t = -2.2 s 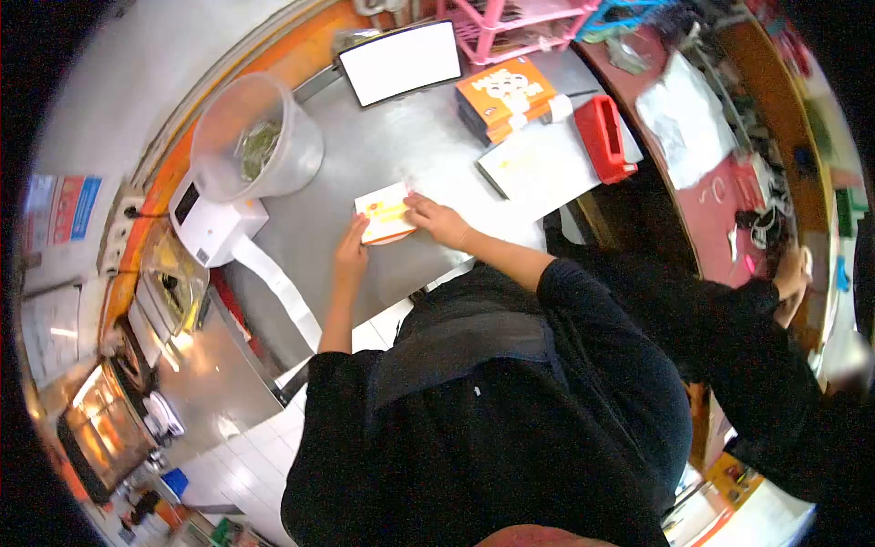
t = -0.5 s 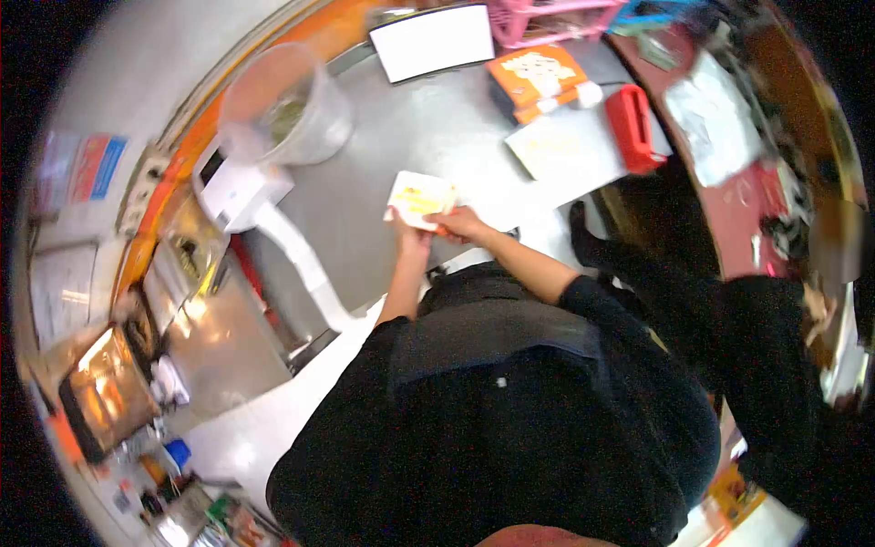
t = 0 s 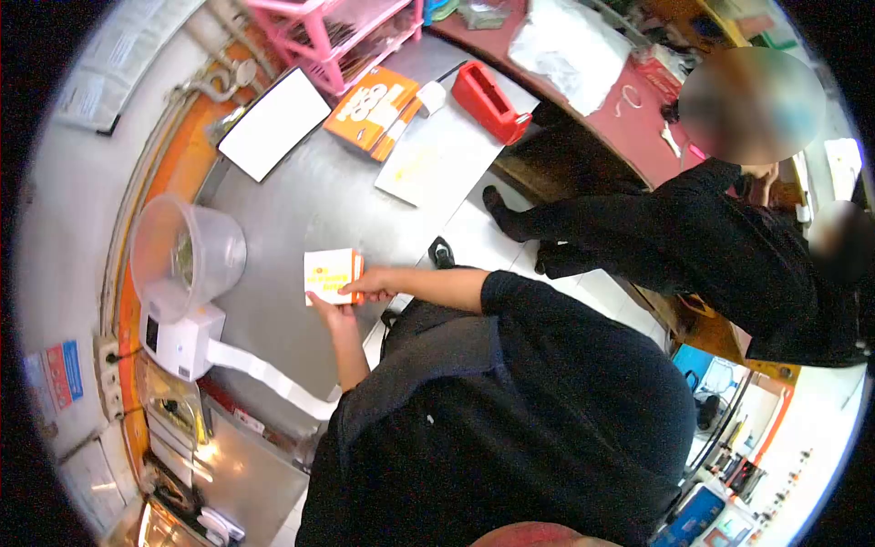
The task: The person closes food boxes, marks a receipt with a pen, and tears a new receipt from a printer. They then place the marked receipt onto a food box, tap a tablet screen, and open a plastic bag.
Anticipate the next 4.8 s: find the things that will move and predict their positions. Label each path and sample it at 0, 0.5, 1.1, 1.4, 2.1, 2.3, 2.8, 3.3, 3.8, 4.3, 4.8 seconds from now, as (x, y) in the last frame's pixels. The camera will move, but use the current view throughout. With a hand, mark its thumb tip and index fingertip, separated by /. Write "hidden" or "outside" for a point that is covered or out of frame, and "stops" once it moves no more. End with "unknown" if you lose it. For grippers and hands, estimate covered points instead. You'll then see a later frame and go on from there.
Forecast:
small white and yellow food box: (332, 276) (332, 275) (334, 277) (337, 265) (353, 234) (345, 242) (351, 241) (351, 241) (351, 241) (351, 241) (356, 236)
long white printer paper strip: (271, 376) (271, 376) (271, 376) (271, 376) (271, 376) (271, 376) (259, 377) (262, 390) (248, 372) stops
small white sticker label: hidden hidden hidden hidden hidden hidden hidden hidden (289, 365) (403, 249) (354, 259)
left hand: (305, 290)/(321, 273) (306, 282)/(318, 280) (311, 282)/(322, 273) (317, 273)/(298, 250) (316, 249)/(312, 248) (260, 353)/(248, 374) (295, 393)/(288, 390) (281, 403)/(275, 396) (275, 367)/(280, 346) (343, 263)/(311, 222) (354, 263)/(327, 216)
right hand: (338, 290)/(356, 296) (339, 295)/(354, 302) (346, 295)/(364, 301) (364, 273)/(378, 248) (346, 226)/(354, 214) (334, 235)/(335, 206) (282, 408)/(272, 402) (251, 387)/(245, 382) (292, 382)/(259, 351) (396, 242)/(402, 255) (344, 250)/(363, 249)

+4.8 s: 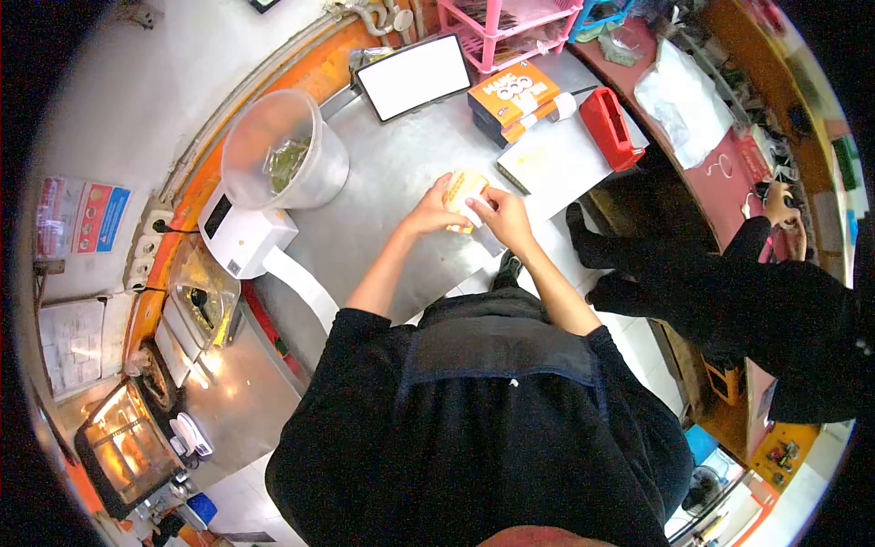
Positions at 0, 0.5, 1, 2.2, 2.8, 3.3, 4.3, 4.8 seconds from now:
small white and yellow food box: (466, 200) (458, 211) (446, 194) stops
printed receipt with pink marks: hidden hidden hidden (280, 311) (268, 314) (309, 316) (446, 201) (450, 206)
long white printer paper strip: (304, 284) (304, 284) (304, 284) (313, 316) (303, 309) (312, 297) stops
small white sticker label: (473, 212) (452, 200) hidden hidden hidden hidden hidden hidden
left hand: (466, 219)/(450, 170) (440, 201)/(465, 183) (424, 196)/(401, 190) (298, 313)/(295, 309) (283, 309)/(285, 313) (291, 295)/(314, 289) (441, 192)/(428, 189) (440, 193)/(420, 198)
right hand: (468, 200)/(484, 208) (541, 144)/(558, 119) (537, 66)/(548, 53) (283, 300)/(277, 287) (276, 301)/(276, 297) (300, 292)/(296, 279) (485, 159)/(489, 163) (428, 172)/(439, 133)

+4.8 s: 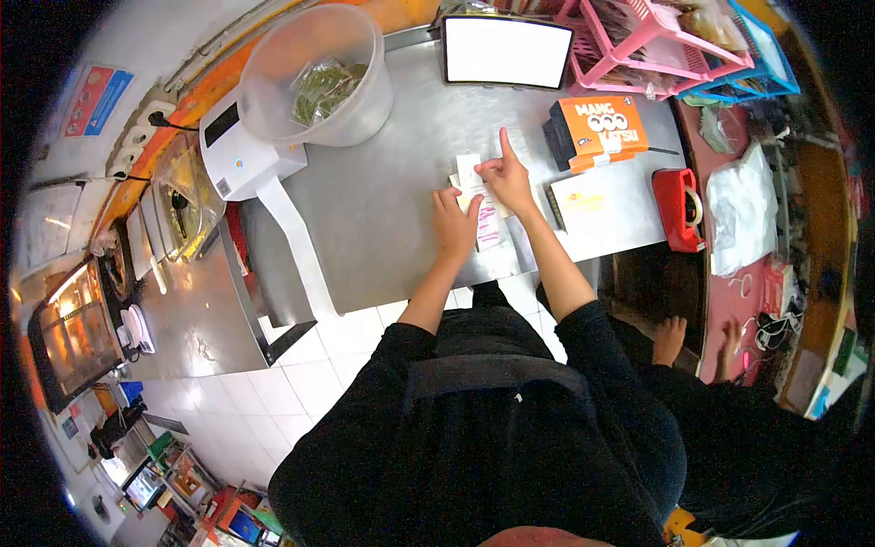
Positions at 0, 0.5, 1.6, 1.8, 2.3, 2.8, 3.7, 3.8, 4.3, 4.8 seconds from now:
small white and yellow food box: (580, 202) (580, 202) (580, 202) (580, 202) (580, 202) (580, 202) (572, 198) (572, 198) (568, 196) (526, 195)
left hand: (480, 195)/(455, 191) (482, 195)/(459, 191) (481, 196)/(463, 193) (480, 197)/(472, 192) (480, 200)/(473, 196) (476, 199)/(474, 186) (427, 218)/(403, 209) (427, 214)/(401, 206) (444, 227)/(408, 203) (480, 229)/(487, 160)
right hand: (476, 166)/(507, 128) (493, 148)/(508, 112) (478, 171)/(496, 130) (479, 170)/(497, 131) (473, 181)/(499, 135) (470, 200)/(467, 163) (435, 71)/(455, 26) (433, 64)/(452, 18) (553, 195)/(591, 173) (543, 218)/(568, 190)

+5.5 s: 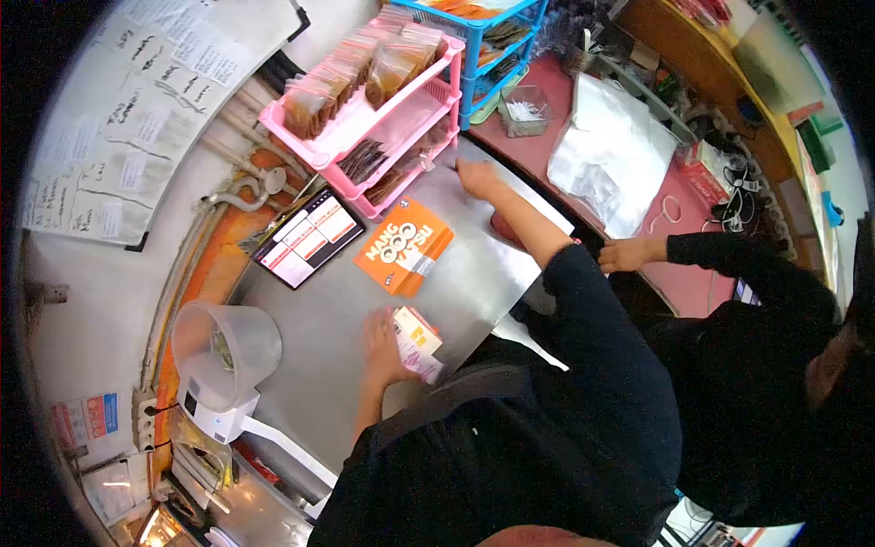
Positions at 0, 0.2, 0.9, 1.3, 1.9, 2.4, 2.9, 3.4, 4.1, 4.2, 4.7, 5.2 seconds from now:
clear plastic bag: hidden hidden hidden hidden hidden (605, 177) (612, 169) (604, 180) (653, 228) (705, 213) (586, 172) (507, 291)
black pen: (458, 168) (538, 200) hidden hidden (505, 196) stops
left hand: (420, 369)/(387, 306) (414, 354)/(378, 291) (391, 388)/(362, 359) (383, 392)/(357, 361) (502, 264)/(483, 261) (564, 212)/(556, 204) (599, 188)/(598, 188) (621, 157)/(614, 161) (612, 156)/(625, 145) (611, 165)/(620, 161) (499, 199)/(526, 163) (412, 333)/(417, 325)
right hand: (466, 174)/(468, 171) (550, 181)/(553, 184) (485, 368)/(510, 340) outside (637, 143)/(638, 133) (615, 127)/(615, 121) (644, 138)/(654, 128) (629, 173)/(633, 161) (737, 225)/(734, 230) (759, 223)/(756, 225) (679, 178)/(659, 168) (611, 209)/(600, 204)

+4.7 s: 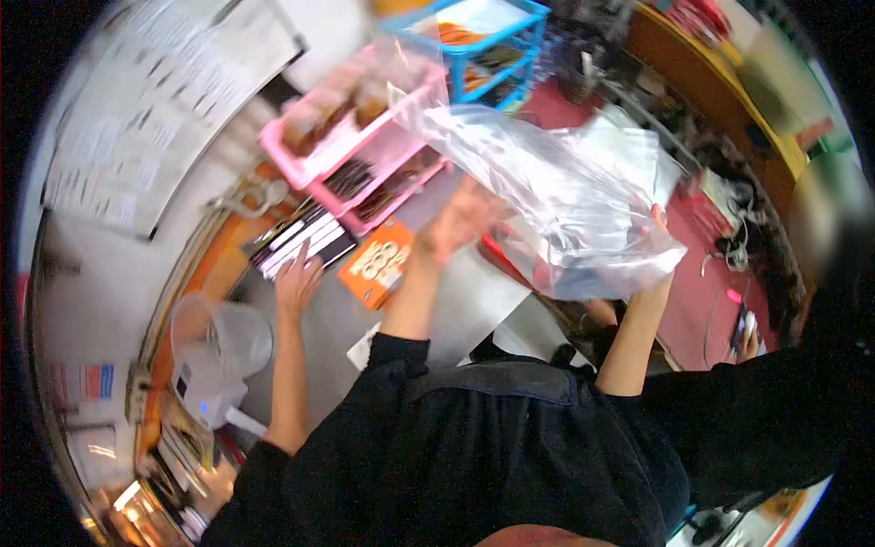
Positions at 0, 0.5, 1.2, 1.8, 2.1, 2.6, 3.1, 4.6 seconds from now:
clear plastic bag: (561, 198) (466, 313) (408, 353) (419, 288) (451, 336) (460, 356) (429, 346) (437, 355)
left hand: (450, 223)/(483, 188) (363, 342)/(370, 336) (406, 336)/(397, 338) (360, 333)/(341, 332) (408, 357)/(394, 340) (419, 433)/(391, 424) (395, 373)/(380, 382) (396, 410)/(388, 399)
right hand: (658, 204)/(637, 194) (576, 237)/(569, 231) (390, 342)/(394, 333) (472, 232)/(454, 212) (471, 284)/(450, 276) (517, 272)/(476, 270) (446, 352)/(414, 337) (471, 308)/(448, 306)

